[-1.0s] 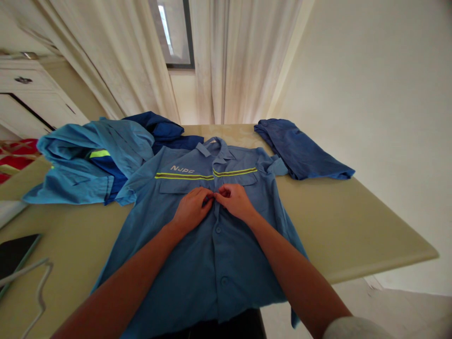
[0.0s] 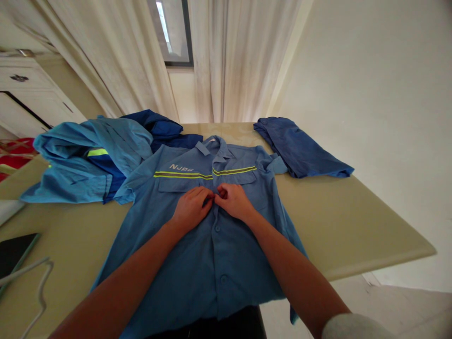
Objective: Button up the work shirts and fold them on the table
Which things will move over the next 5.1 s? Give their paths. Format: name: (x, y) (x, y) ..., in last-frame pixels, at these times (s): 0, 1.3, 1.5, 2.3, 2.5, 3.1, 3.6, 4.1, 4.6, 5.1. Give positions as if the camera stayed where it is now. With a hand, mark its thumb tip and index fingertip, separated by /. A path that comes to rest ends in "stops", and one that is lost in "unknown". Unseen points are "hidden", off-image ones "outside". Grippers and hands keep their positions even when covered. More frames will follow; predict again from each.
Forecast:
left hand: (210, 199)/(212, 199) (210, 194)/(211, 192) (211, 194)/(210, 190) (211, 193)/(213, 191) (213, 195)/(214, 192) (211, 197)/(212, 196) (214, 197)/(213, 193) (212, 196)/(213, 195) stops

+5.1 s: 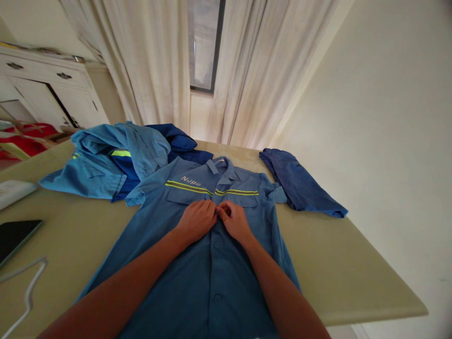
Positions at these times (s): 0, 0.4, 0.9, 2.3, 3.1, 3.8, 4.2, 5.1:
light blue work shirt: (210, 239) (209, 240) (209, 238) (200, 243) (200, 243) (204, 250) stops
left hand: (214, 213)/(212, 213) (216, 210)/(214, 212) (208, 207)/(207, 192) unknown
right hand: (217, 209)/(217, 212) (218, 206)/(218, 209) (224, 206)/(228, 193) (226, 214)/(228, 202) (227, 212)/(227, 202) (262, 198)/(269, 190) (279, 205)/(301, 207) (278, 199)/(279, 194)

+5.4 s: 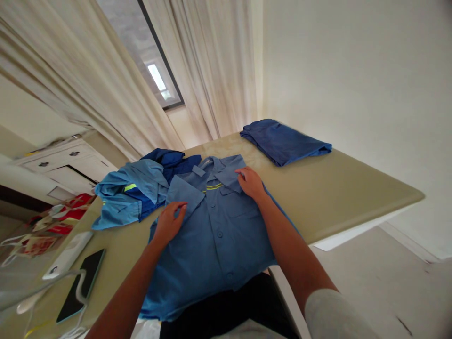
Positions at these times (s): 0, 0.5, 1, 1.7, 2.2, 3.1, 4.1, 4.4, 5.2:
light blue work shirt: (214, 228) (217, 223) (219, 216) (218, 213) (219, 213) (218, 215) (218, 215) (218, 215) (218, 220)
left hand: (185, 207)/(187, 204) (220, 174)/(220, 173) (200, 166)/(198, 170) (196, 159)/(191, 155) (201, 163)/(200, 161) (208, 179)/(215, 176) (188, 175)/(198, 170) (188, 174)/(196, 175) (197, 167)/(200, 167)
right hand: (239, 176)/(234, 173) (240, 181)/(236, 176) (245, 179)/(243, 175) (231, 184)/(229, 183) stops

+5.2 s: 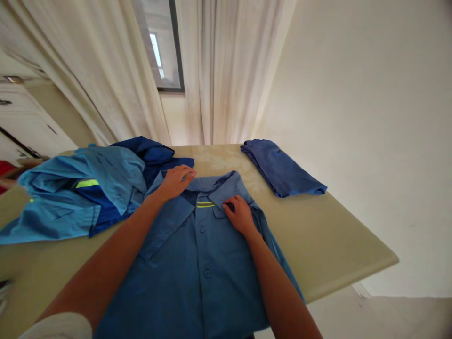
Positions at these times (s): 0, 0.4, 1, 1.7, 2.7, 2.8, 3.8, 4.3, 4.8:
light blue work shirt: (201, 247) (200, 246) (198, 269) (197, 273) (190, 216) (193, 217) (198, 279) (194, 283) (281, 239)
left hand: (190, 176)/(193, 175) (207, 193)/(209, 182) outside outside (100, 215)/(106, 207) (114, 237)/(106, 228) (124, 241)/(123, 228) (154, 243)/(155, 229) unknown
right hand: (225, 206)/(223, 204) (224, 205)/(223, 204) (237, 203)/(236, 194) (291, 317)/(300, 301) (278, 193)/(264, 190) (263, 212)/(268, 203) unknown

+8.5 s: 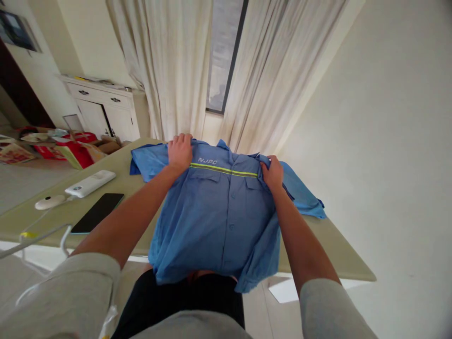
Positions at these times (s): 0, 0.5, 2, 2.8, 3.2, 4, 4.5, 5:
light blue work shirt: (215, 209) (217, 223) (224, 218) stops
left hand: (191, 151)/(191, 143) (207, 200)/(206, 191) (223, 195)/(224, 195) stops
right hand: (264, 163)/(268, 160) (236, 200)/(239, 196) (228, 191)/(226, 192) stops

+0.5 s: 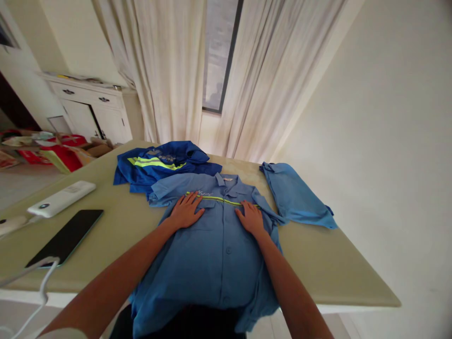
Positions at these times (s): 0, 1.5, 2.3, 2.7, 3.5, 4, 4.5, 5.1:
left hand: (203, 210)/(202, 198) (221, 204)/(222, 203) stops
right hand: (236, 209)/(240, 204) (227, 199)/(225, 200) (228, 201)/(228, 201) stops

